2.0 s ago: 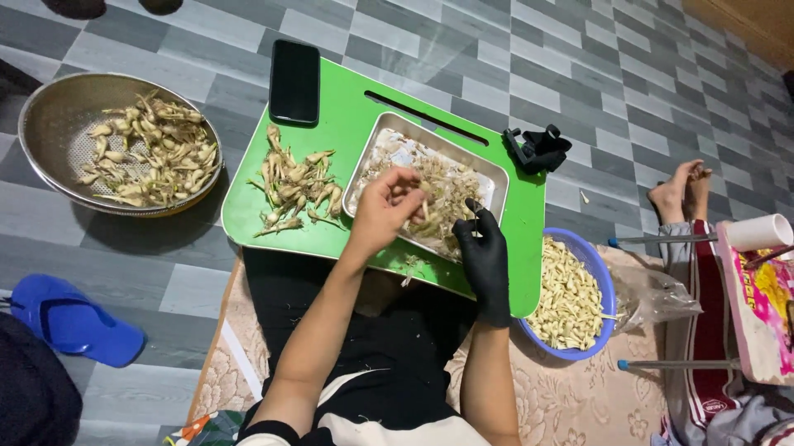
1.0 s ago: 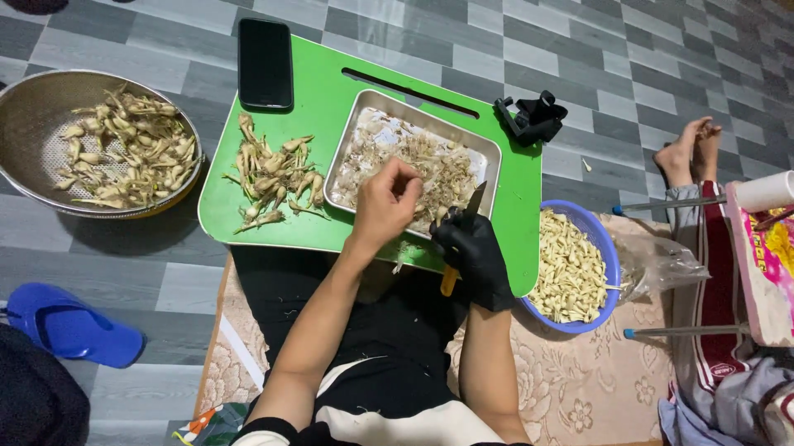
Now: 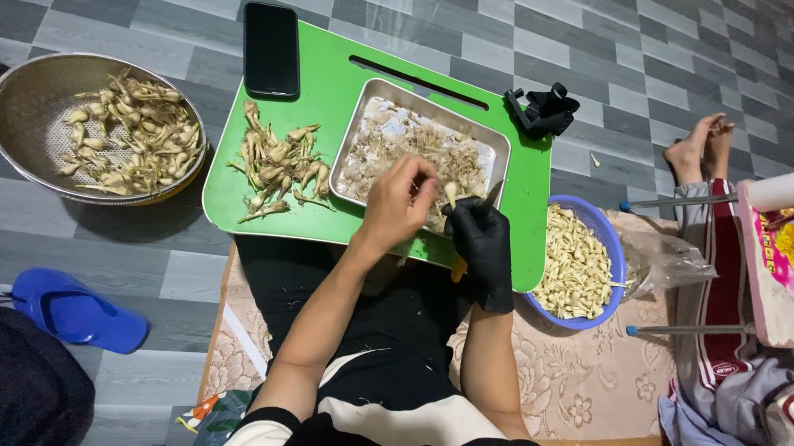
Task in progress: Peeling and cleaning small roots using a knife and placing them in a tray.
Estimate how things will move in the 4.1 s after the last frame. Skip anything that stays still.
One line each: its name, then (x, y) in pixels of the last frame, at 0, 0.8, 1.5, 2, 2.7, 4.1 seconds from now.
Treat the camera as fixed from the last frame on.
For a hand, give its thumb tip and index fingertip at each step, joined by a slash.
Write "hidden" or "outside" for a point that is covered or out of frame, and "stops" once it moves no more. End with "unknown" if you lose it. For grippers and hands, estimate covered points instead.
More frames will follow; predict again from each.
knife with yellow handle: (478, 228) (471, 232) (471, 232) (462, 240) hidden (452, 228)
left hand: (435, 180)/(436, 179) (439, 175)/(437, 183) (424, 169)/(437, 157) (444, 188)/(438, 171) (445, 193)/(440, 174) (438, 182)/(437, 168)
right hand: (454, 206)/(450, 210) (461, 204)/(450, 213) (469, 200)/(457, 215) (489, 192)/(459, 183) (457, 204)/(457, 171) (460, 206)/(459, 174)

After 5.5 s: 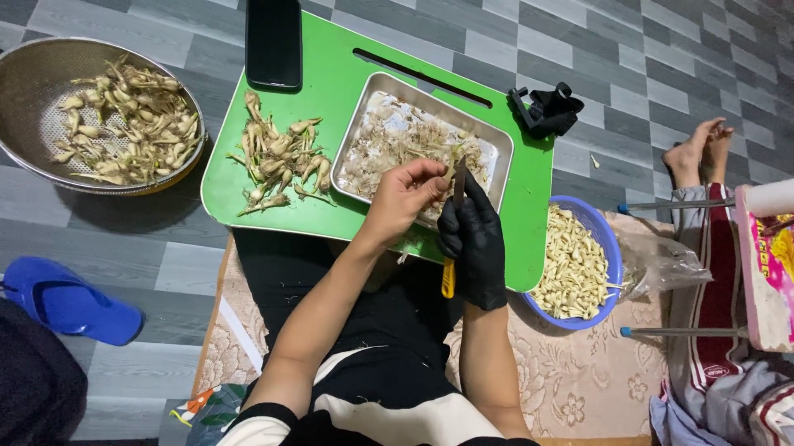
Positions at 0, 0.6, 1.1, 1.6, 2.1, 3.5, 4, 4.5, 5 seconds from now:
knife with yellow handle: (454, 225) (452, 236) (452, 233) (450, 230) (453, 228) (479, 224) (454, 202) (466, 207) (459, 206)
small pale root bulb: (448, 175) (451, 169) (453, 170) (446, 175) (445, 172) (430, 162) (435, 167) stops
left hand: (449, 179)/(449, 172) (431, 163)/(445, 171) (453, 182)/(446, 171) (437, 162)/(446, 174) (430, 160)/(447, 178) (422, 157)/(433, 148) (438, 165)/(446, 153) stops
right hand: (467, 202)/(465, 171) (468, 200)/(466, 169) (469, 201)/(466, 171) (466, 201)/(462, 171) (472, 201)/(469, 170) (484, 198)/(498, 164) (451, 202)/(461, 164) (464, 201)/(468, 168) (456, 202)/(457, 170)

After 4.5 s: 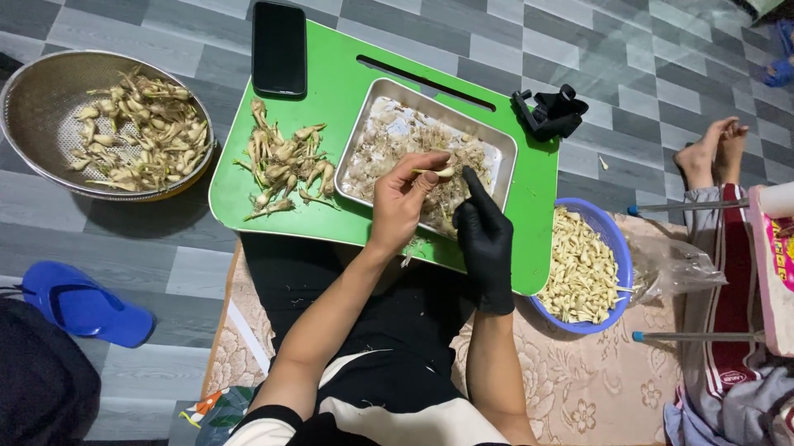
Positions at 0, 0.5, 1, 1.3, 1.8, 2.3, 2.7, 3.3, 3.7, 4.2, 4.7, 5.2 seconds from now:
knife with yellow handle: (469, 211) (462, 210) (463, 227) (468, 227) (458, 218) (456, 214) (456, 214) (458, 227) (470, 224) (459, 213) (460, 210) (459, 204)
small pale root bulb: (438, 172) (438, 175) (440, 179) (429, 168) (440, 175) (439, 178) (438, 181) (445, 184) (449, 198) (441, 181) stops
left hand: (440, 168)/(450, 153) (445, 171)/(451, 156) (434, 170)/(447, 171) (419, 165)/(430, 157) (434, 169)/(443, 158) (448, 180)/(450, 166) (453, 183)/(455, 171) (457, 186)/(458, 175) (460, 202)/(460, 193) (443, 177)/(453, 176) (446, 177)/(452, 173) (456, 183)/(452, 171)
right hand: (467, 205)/(470, 172) (459, 206)/(459, 174) (477, 196)/(486, 166) (476, 204)/(486, 169) (455, 209)/(466, 172) (455, 212)/(468, 180) (456, 211)/(465, 183) (465, 200)/(470, 195) (487, 190)/(487, 177) (455, 214)/(466, 175) (459, 209)/(466, 180) (463, 204)/(464, 191)

